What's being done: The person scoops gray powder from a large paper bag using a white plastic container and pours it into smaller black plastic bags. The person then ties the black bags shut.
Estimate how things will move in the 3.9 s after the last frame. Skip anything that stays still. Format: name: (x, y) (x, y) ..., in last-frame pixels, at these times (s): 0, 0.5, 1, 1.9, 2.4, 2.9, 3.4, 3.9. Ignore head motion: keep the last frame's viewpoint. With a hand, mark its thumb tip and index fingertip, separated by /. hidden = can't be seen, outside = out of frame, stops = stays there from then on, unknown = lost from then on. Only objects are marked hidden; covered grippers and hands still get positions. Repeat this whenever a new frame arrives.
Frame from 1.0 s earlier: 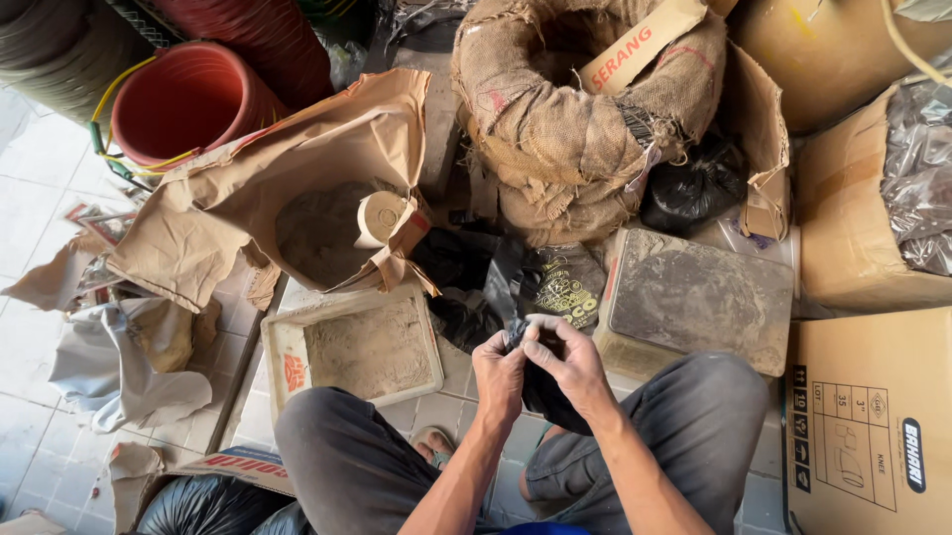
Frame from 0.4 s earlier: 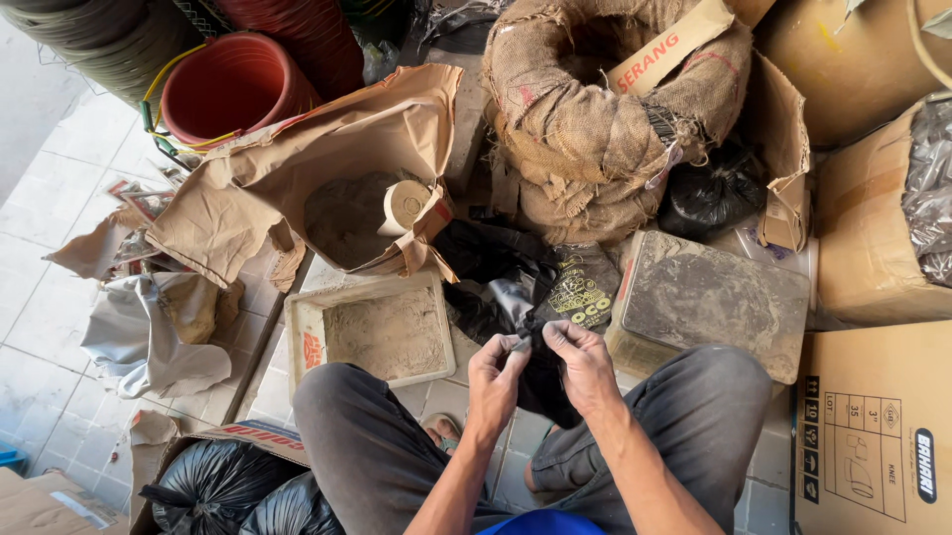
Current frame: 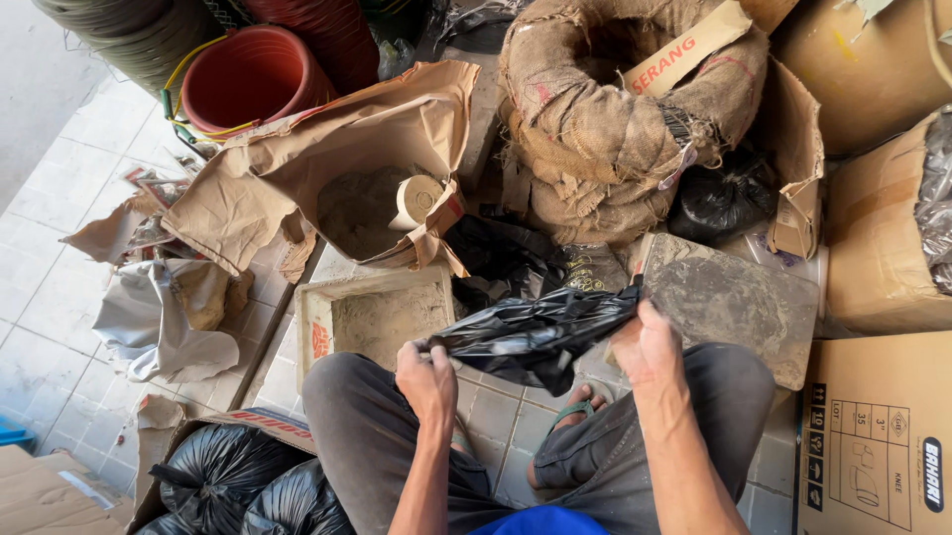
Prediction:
black plastic bag: (535, 334) (526, 337) (456, 347) (351, 340) (383, 350) (374, 335) (386, 321) (386, 313)
left hand: (432, 351)/(430, 347) (540, 360)/(479, 324) (412, 353)/(407, 346) (283, 350)/(290, 342) (339, 342)/(351, 348) (319, 347)/(328, 347) (353, 350)/(337, 320) (374, 321)/(362, 303)
right hand: (637, 288)/(630, 278) (554, 277)/(547, 288) (464, 290)/(460, 299) (369, 356)/(387, 351) (350, 349)/(376, 342) (389, 323)/(394, 319) (356, 217)/(366, 217) (384, 194)/(387, 169)

